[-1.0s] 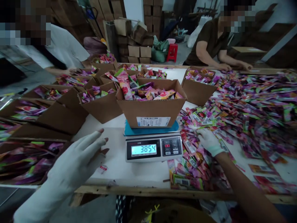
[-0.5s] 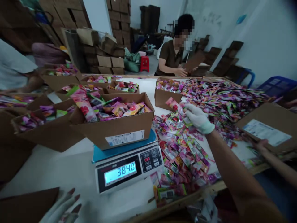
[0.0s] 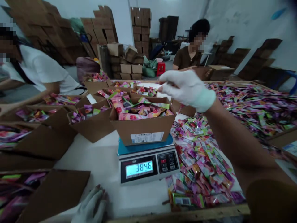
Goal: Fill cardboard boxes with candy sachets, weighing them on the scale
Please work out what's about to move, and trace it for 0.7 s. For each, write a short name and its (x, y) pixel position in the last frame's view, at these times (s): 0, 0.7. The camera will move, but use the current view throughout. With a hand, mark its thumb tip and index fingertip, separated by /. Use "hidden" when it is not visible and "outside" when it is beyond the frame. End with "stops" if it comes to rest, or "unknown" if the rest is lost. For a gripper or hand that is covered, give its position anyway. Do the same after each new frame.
right hand: (159, 88)/(159, 85) (197, 101)/(189, 98)

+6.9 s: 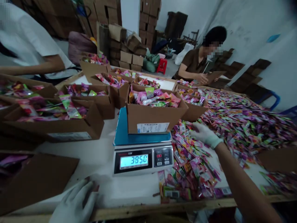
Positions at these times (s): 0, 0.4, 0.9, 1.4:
right hand: (189, 133)/(190, 127) (199, 137)/(199, 138) (184, 67)/(180, 62) (186, 139)/(189, 141)

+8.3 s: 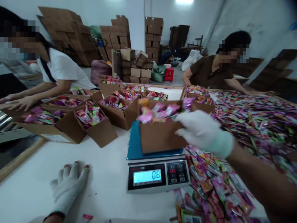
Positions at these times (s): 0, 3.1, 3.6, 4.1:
open cardboard box of candy sachets: (163, 129) (152, 136) (152, 136) (155, 133)
small bunch of candy sachets: hidden (139, 110) (139, 117) (139, 117)
right hand: (177, 128)/(179, 125) (148, 113)/(139, 113) (188, 98)/(183, 85) (179, 114)/(176, 105)

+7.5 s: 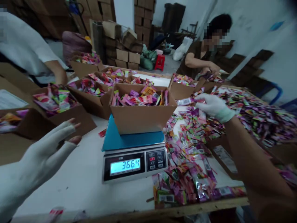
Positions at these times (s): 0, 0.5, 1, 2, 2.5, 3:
purple candy sachet: (186, 102) (158, 99) (127, 96) hidden hidden hidden

